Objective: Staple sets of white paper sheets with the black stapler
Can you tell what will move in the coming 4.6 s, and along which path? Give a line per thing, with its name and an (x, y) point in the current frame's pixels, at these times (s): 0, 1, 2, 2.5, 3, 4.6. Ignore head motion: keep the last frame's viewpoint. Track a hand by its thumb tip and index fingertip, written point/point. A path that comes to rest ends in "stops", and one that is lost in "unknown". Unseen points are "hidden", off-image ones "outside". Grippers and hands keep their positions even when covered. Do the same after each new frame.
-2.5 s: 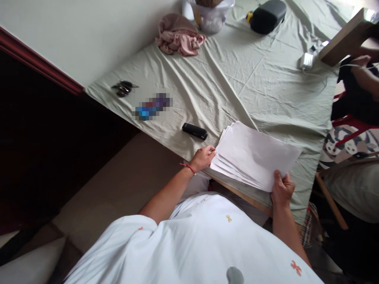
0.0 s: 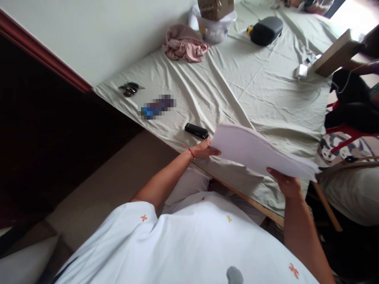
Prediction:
stack of white paper sheets: (261, 152) (253, 150) (244, 141) (245, 136) (244, 137) (244, 155)
left hand: (220, 154)/(219, 151) (223, 145)/(218, 150) (191, 132)/(196, 124) (194, 134)/(205, 127) (193, 136)/(205, 130) (215, 154)/(208, 160)
right hand: (267, 169)/(273, 163) (264, 169)/(265, 168) (258, 155)/(258, 154) (257, 150)/(258, 149) (255, 151)/(256, 150) unknown

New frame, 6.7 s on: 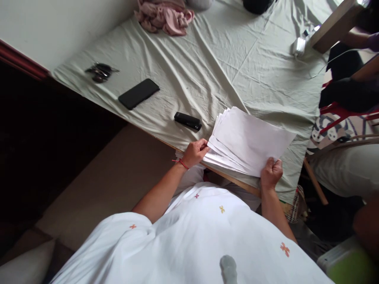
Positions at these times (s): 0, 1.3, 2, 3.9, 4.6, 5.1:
stack of white paper sheets: (249, 143) (244, 146) (249, 147) (255, 128) (245, 134) (250, 131)
left hand: (210, 148)/(209, 149) (216, 139)/(214, 134) (216, 142)/(213, 135) (214, 133)/(208, 127) (215, 132)/(211, 138) (213, 130)/(207, 137)
right hand: (272, 156)/(271, 164) (266, 161)/(266, 160) (262, 156)/(261, 152) (260, 148)/(257, 144) (254, 145)/(253, 149) (255, 141)/(256, 142)

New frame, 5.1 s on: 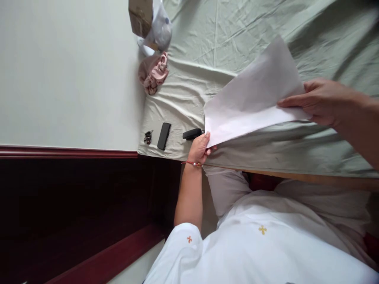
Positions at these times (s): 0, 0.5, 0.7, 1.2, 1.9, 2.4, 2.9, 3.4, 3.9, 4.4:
stack of white paper sheets: (255, 99) (252, 95) (251, 93) (249, 98) (249, 95) (252, 91) (234, 106) (237, 106) (239, 106) (241, 100)
left hand: (212, 130)/(212, 139) (191, 144)/(183, 134) (195, 142)/(186, 129) (198, 140)/(197, 129) (199, 151)/(198, 133) (201, 151)/(199, 132) (195, 146)/(193, 140) (205, 146)/(204, 146) (205, 147)/(204, 147) (208, 148)/(207, 147)

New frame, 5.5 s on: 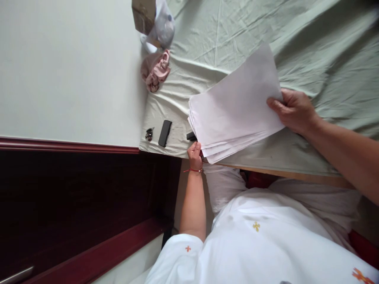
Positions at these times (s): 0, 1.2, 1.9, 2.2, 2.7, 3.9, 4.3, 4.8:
stack of white paper sheets: (237, 106) (243, 99) (242, 99) (243, 99) (242, 99) (234, 114) stops
left hand: (200, 142)/(202, 149) (207, 147)/(207, 146) (205, 145)/(203, 154) (205, 145)/(203, 154) (205, 144)/(203, 154) (202, 144)/(203, 143) (197, 140)/(200, 149) (203, 143)/(199, 139)

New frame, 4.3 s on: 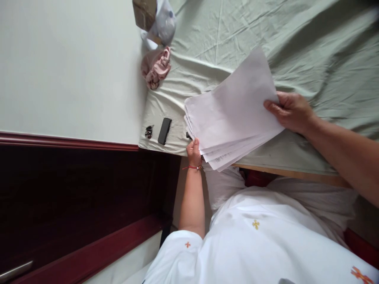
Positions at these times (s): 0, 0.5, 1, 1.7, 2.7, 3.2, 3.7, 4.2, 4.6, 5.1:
stack of white paper sheets: (235, 113) (233, 114) (233, 113) (229, 93) (236, 110) (240, 106) (240, 104) (242, 101) (240, 104) (247, 104)
left hand: (196, 138)/(200, 147) (202, 141)/(199, 137) (198, 139)/(199, 135) (195, 138)/(194, 137) (206, 147)/(198, 138) (212, 149)/(204, 141) (210, 143)/(206, 140) (212, 139)/(209, 141) (211, 140)/(209, 144) (197, 142)/(198, 140)
right hand: (262, 105)/(266, 110) (263, 106)/(268, 111) (260, 107)/(263, 110) (264, 115)/(269, 110) (264, 120)/(271, 116) (261, 126)/(269, 116) (259, 122)/(264, 116) (263, 107)/(267, 106) (266, 102)/(266, 101) (270, 99)/(269, 98)

